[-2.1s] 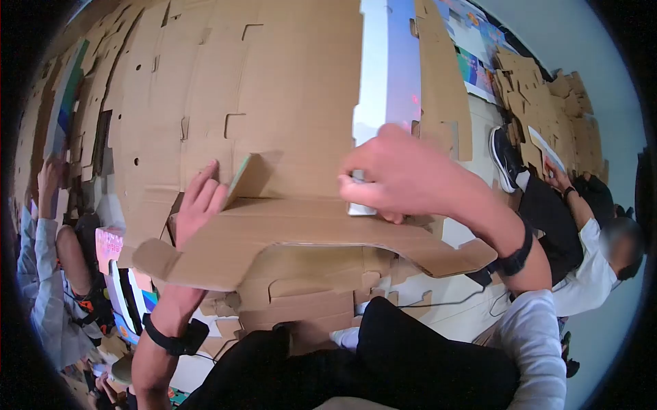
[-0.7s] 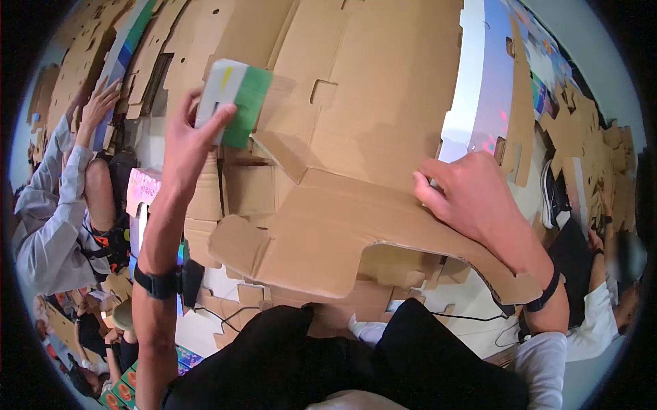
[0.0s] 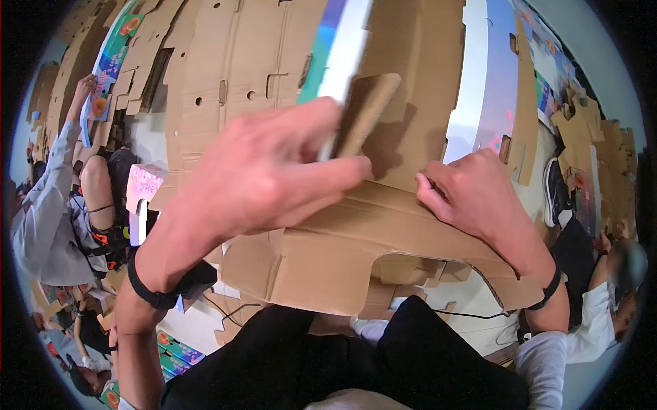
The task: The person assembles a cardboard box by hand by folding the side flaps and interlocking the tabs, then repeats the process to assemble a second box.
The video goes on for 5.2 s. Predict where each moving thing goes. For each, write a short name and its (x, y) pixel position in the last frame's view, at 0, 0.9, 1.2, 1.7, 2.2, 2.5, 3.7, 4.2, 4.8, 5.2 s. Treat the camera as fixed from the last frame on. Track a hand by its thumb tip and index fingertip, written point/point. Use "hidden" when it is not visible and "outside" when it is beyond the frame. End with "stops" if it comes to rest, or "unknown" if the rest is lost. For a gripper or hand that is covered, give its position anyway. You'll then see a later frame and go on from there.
printed cardboard peach box: (400, 133) (426, 132) (441, 117) (440, 93) (438, 99) (438, 100) (443, 96) (447, 101) (446, 100) (441, 102)
left hand: (321, 181)/(360, 167) (299, 196)/(351, 176) (344, 186)/(350, 143) (340, 161)/(337, 128) (342, 159)/(337, 124) (343, 161)/(330, 127) (313, 74)/(321, 65) (345, 81)/(341, 55) (327, 83)/(332, 72) (345, 89)/(346, 88)
right hand: (421, 179)/(443, 187) (429, 183)/(442, 190) (470, 130)/(466, 161) (535, 102)/(525, 114) (505, 149)/(498, 123) (511, 150)/(505, 129) (514, 137)/(517, 112) (508, 151)/(517, 116) (512, 162)/(518, 127) (506, 168)/(513, 130)

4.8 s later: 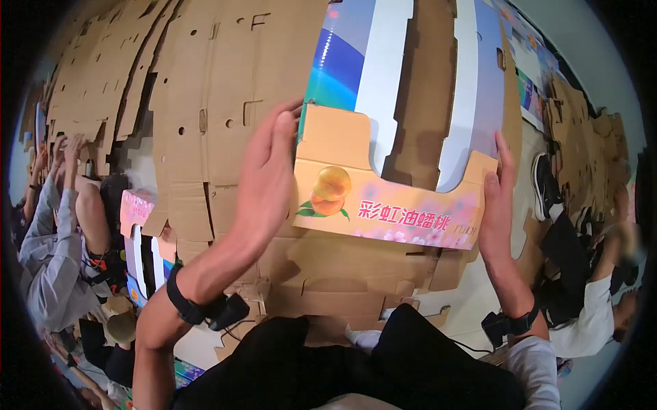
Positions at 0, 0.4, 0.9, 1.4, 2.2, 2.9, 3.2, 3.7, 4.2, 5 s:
printed cardboard peach box: (416, 118) (411, 119) (398, 141) (370, 204) (378, 190) (367, 189) (369, 190) (376, 184) (363, 177) (359, 172)
left hand: (294, 114)/(301, 99) (313, 117)/(315, 114) (297, 105)/(288, 75) (303, 175)/(335, 90) (287, 144)/(319, 67) (288, 146)/(319, 67) (288, 141)/(322, 69) (290, 136)/(315, 60) (300, 158)/(279, 74) (354, 8)/(359, 25)
right hand: (490, 172)/(496, 135) (484, 178)/(490, 138) (422, 264)/(437, 214) (394, 272)/(390, 249) (474, 174)/(485, 160) (469, 152)/(467, 152) (487, 199)/(485, 215) (456, 217)/(465, 188) (501, 196)/(496, 215) (500, 173)/(492, 162)

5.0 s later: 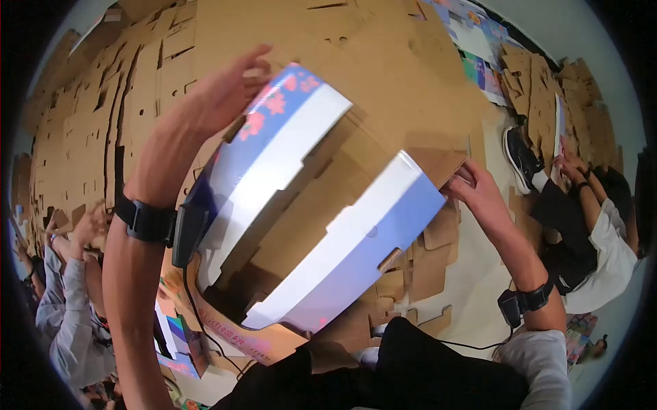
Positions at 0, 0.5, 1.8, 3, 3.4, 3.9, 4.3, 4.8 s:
printed cardboard peach box: (303, 210) (297, 195) (295, 253) (291, 225) (283, 228) (281, 227) (285, 226) (292, 228)
left hand: (263, 56)/(276, 68) (270, 59)/(281, 82) (259, 238)/(231, 173) (297, 186)/(290, 136) (285, 197)/(274, 118) (283, 199)/(278, 119) (286, 200)/(281, 114) (285, 202)/(286, 116)
right hand: (448, 172)/(441, 161) (406, 139)/(411, 139) (341, 201)/(318, 133) (309, 149)/(304, 99) (307, 128)/(308, 104) (306, 117)/(309, 103) (304, 111)/(301, 97) (299, 105)/(312, 100)

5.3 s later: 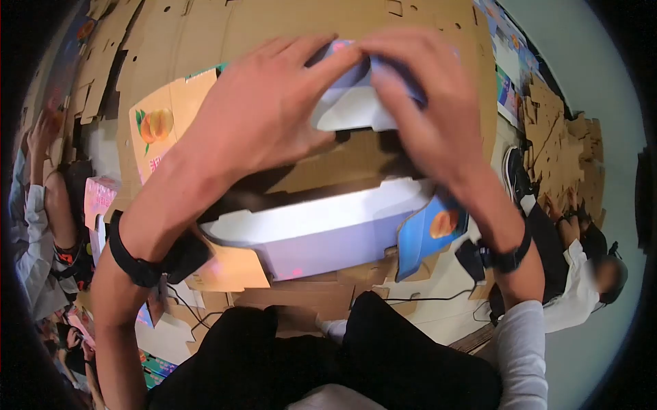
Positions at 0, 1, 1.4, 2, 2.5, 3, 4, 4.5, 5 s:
printed cardboard peach box: (313, 169) (313, 135) (312, 134) (309, 139) (297, 122) (361, 105) (443, 327) hidden hidden
flat cardboard box blank: (303, 20) (303, 20) (303, 20) (303, 20) (303, 20) (303, 20) (303, 20) (303, 20) (302, 103)
left hand: (314, 126)/(367, 44) (303, 89)/(343, 9) (306, 93)/(349, 11) (309, 91)/(349, 24) (314, 75)/(345, 7) (254, 66)/(279, 4) (247, 76)/(266, 45) (237, 102)/(255, 63) (203, 193)/(207, 156)
right hand: (379, 80)/(371, 63) (406, 222)/(398, 215) (374, 231)/(365, 188) (328, 181)/(351, 152) (298, 141)/(336, 150) (414, 87)/(433, 104) (442, 333)/(447, 333) (476, 175)/(476, 181) (472, 183)/(476, 184)

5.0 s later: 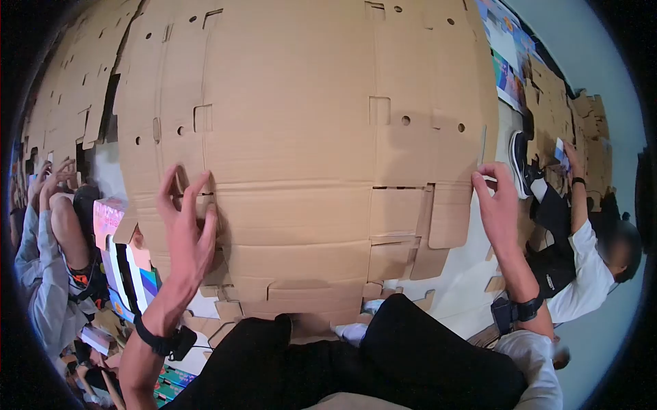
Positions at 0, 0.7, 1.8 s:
flat cardboard box blank: (291, 111) (293, 117) (305, 83)
left hand: (204, 208)/(204, 172) (168, 197)/(180, 187) (242, 221)/(244, 185)
right hand: (476, 174)/(480, 175) (382, 238)/(388, 239) (468, 181)/(467, 169)

